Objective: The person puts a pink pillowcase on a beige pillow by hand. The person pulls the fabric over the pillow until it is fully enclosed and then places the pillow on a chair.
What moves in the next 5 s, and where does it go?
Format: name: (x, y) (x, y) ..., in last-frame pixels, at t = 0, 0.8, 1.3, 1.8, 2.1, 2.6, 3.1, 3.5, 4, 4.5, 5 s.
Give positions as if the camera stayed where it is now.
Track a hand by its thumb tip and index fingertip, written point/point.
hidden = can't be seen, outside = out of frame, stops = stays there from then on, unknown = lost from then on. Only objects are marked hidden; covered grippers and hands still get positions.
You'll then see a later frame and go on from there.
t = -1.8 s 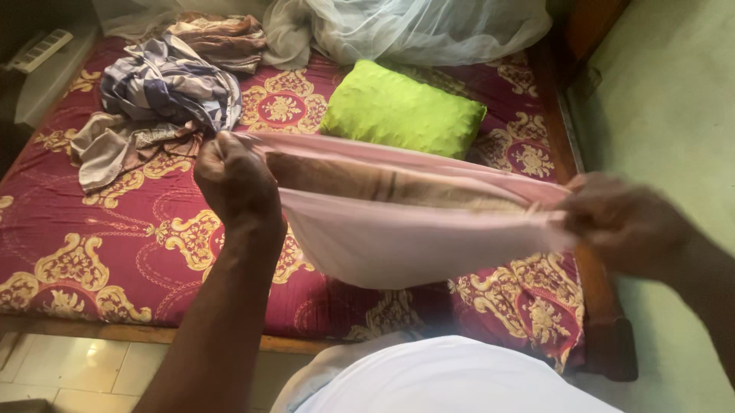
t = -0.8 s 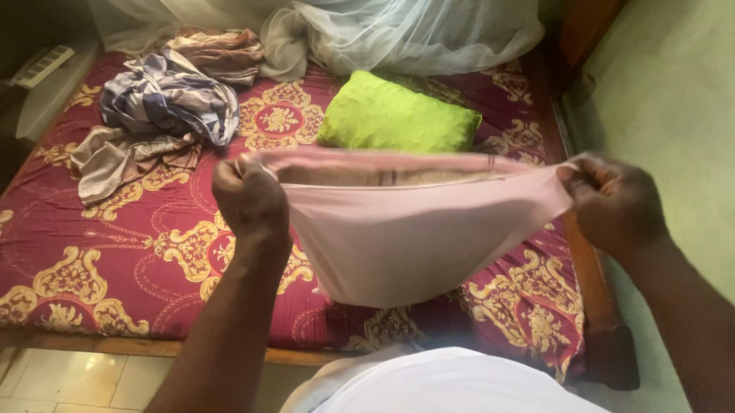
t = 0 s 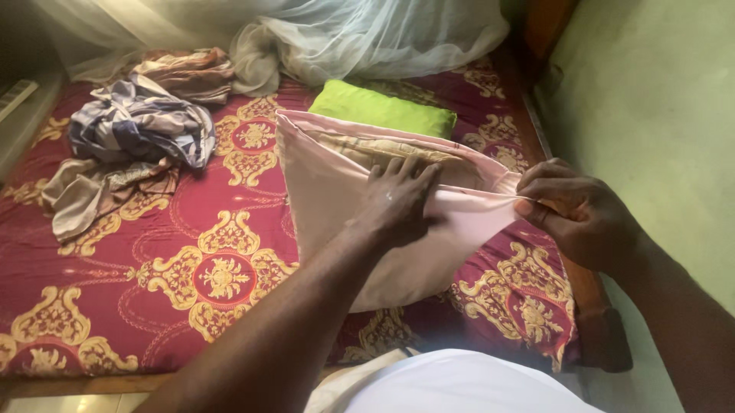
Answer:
pink pillowcase: (379, 224) (380, 224) (391, 234) (388, 249) (376, 250) (373, 250) (374, 251) (369, 258) (352, 265) stops
beige pillow: (388, 155) (341, 169) (340, 186) (396, 207) (387, 215) (384, 229) (394, 237) (396, 238) (368, 254) (376, 243) (372, 238)
left hand: (434, 225)/(434, 171) (445, 214)/(429, 183) (450, 218)/(444, 198) (388, 213)/(398, 189) (374, 198)/(382, 176) (347, 209)/(348, 205) (330, 228)/(322, 225) (335, 243)/(329, 239) (261, 200)/(218, 214) (264, 216)/(260, 224) (261, 229)/(274, 229)
right hand: (520, 212)/(518, 206) (521, 171)/(522, 198) (527, 181)/(522, 192) (509, 195)/(499, 175) (464, 225)/(465, 213) (470, 253)/(465, 240) (473, 252)/(466, 234) (452, 195)/(462, 171) (363, 238)/(365, 211) (380, 223)/(385, 194) (385, 215)/(397, 194)

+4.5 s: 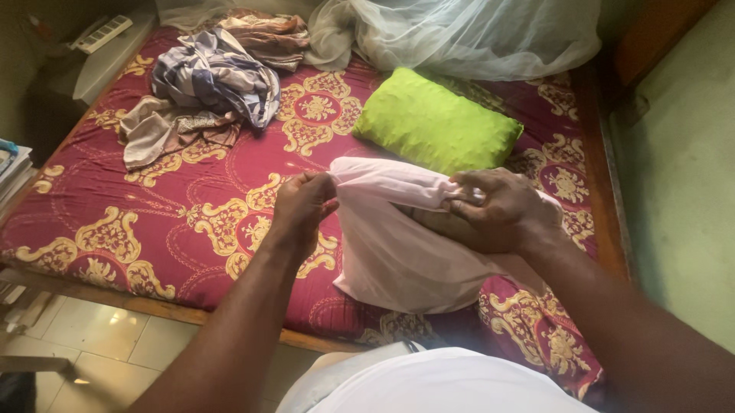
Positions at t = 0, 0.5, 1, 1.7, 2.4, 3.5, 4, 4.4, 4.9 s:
pink pillowcase: (408, 241) (414, 243) (411, 239) (409, 241) (414, 247) (401, 254) (406, 241) (411, 238) (414, 245)
beige pillow: (436, 224) (436, 217) (439, 225) (437, 226) (429, 220) (434, 237) (441, 207) (497, 211) hidden
left hand: (334, 177)/(328, 184) (336, 185)/(344, 189) (345, 196)/(334, 187) (324, 207)/(313, 199) (317, 199)/(314, 209) (361, 199)/(357, 176) (352, 169)/(362, 167) (357, 173)/(360, 176) (355, 182)/(356, 183)
right hand: (448, 205)/(455, 179) (452, 198)/(467, 182) (452, 203)/(463, 191) (458, 206)/(468, 189) (463, 196)/(476, 186) (431, 179)/(427, 168) (393, 251)/(411, 219) (411, 189)/(412, 181) (401, 211)/(413, 217)

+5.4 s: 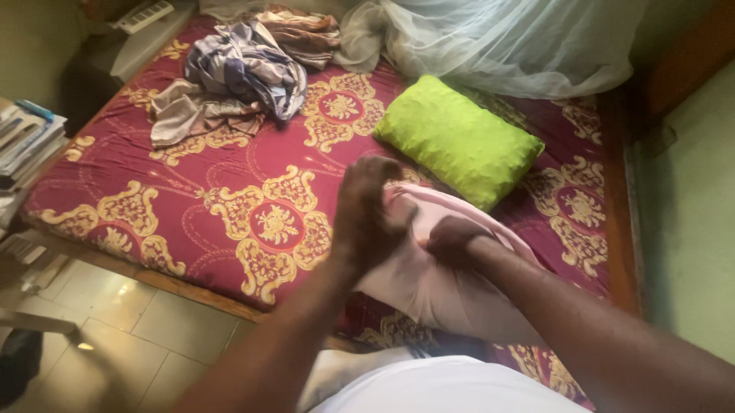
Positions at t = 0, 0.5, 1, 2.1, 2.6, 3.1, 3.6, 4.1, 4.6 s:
pink pillowcase: (436, 266) (456, 268) (450, 238) (453, 246) (447, 236) (447, 231) (442, 237) (437, 220) (442, 221)
beige pillow: hidden hidden (484, 224) hidden hidden hidden (435, 219) hidden hidden
left hand: (406, 198)/(395, 174) (425, 313)/(427, 254) (411, 259)/(405, 234) (447, 288)/(426, 215) (494, 288)/(477, 244) (504, 259)/(492, 229) (532, 284)/(544, 258) (509, 255)/(513, 235) (473, 212)/(492, 185)
right hand: (426, 248)/(435, 248) (437, 242)/(447, 246) (501, 241)/(499, 223) (495, 231)/(500, 226) (532, 209)/(529, 220) (561, 231)/(558, 236) (570, 223)/(574, 225) (554, 272)/(550, 262) (534, 274)/(535, 264)

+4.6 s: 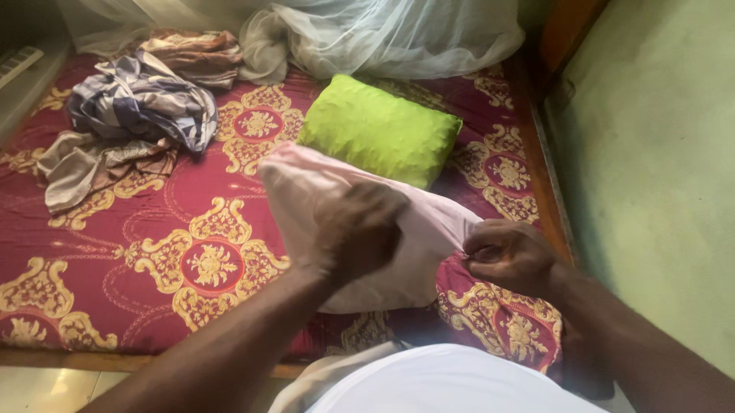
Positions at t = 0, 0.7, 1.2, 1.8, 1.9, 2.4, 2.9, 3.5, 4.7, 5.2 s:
pink pillowcase: (367, 235) (365, 238) (366, 234) (353, 238) (358, 238) (363, 245) (358, 246) (359, 251) (371, 239) (376, 240)
left hand: (393, 222)/(404, 191) (388, 217)/(398, 193) (375, 172)/(384, 163) (320, 168)/(319, 163) (322, 173)/(323, 165) (331, 212)/(331, 190) (289, 205)/(289, 200) (273, 233)/(269, 224) (331, 244)/(319, 213) (338, 246)/(326, 220)
right hand: (468, 267)/(467, 256) (472, 260)/(477, 253) (466, 261)/(473, 256) (442, 234)/(455, 224) (410, 239)/(414, 220) (328, 234)/(340, 231) (328, 238)/(335, 208) (325, 247)/(340, 214) (458, 148)/(473, 162) (486, 164)/(477, 174)

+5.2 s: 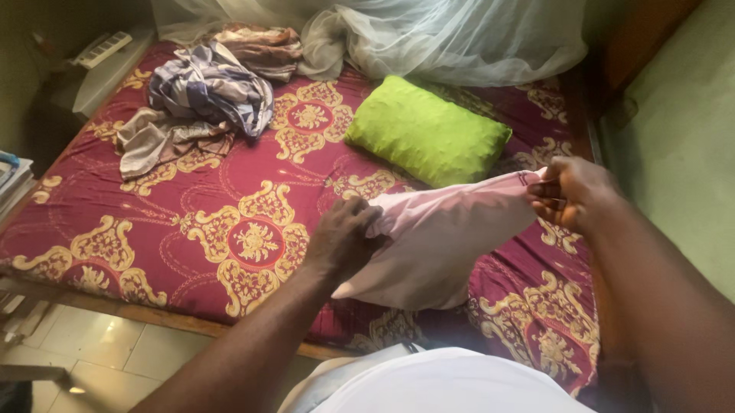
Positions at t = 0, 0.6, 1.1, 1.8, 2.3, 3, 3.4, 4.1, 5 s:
pink pillowcase: (427, 239) (428, 243) (424, 243) (437, 245) (442, 244) (436, 238) (430, 245) stops
left hand: (390, 241)/(382, 214) (387, 244)/(379, 217) (381, 240)/(374, 212) (390, 246)/(384, 217) (390, 246)/(380, 206) (348, 217)/(346, 217) (333, 222)/(344, 208) (369, 220)/(347, 201) (350, 224)/(353, 214)
right hand: (548, 173)/(537, 182) (522, 175)/(525, 186) (531, 208)/(539, 219) (550, 211)/(546, 214) (577, 204)/(553, 205) (584, 208)/(563, 201) (557, 229)/(543, 218) (521, 219)/(524, 185) (467, 236)/(463, 232)

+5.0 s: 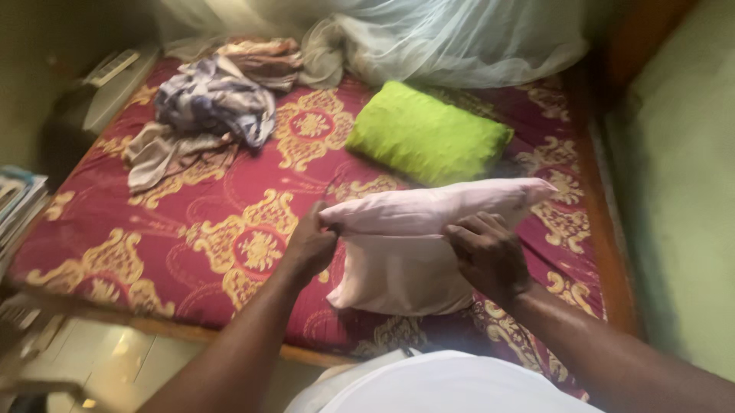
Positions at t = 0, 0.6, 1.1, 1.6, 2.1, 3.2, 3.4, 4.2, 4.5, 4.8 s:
pink pillowcase: (413, 243) (432, 244) (425, 265) (419, 267) (331, 256) outside outside outside outside outside
left hand: (338, 228)/(341, 218) (393, 260)/(392, 237) (409, 333)/(409, 306) (308, 273)/(323, 297) (220, 307)/(253, 295) outside unknown
right hand: (451, 238)/(447, 233) (489, 218)/(486, 240) (462, 262)/(445, 266) (458, 244)/(446, 246) (388, 229)/(386, 237) (84, 269)/(84, 281) (2, 277)/(5, 297) outside outside outside

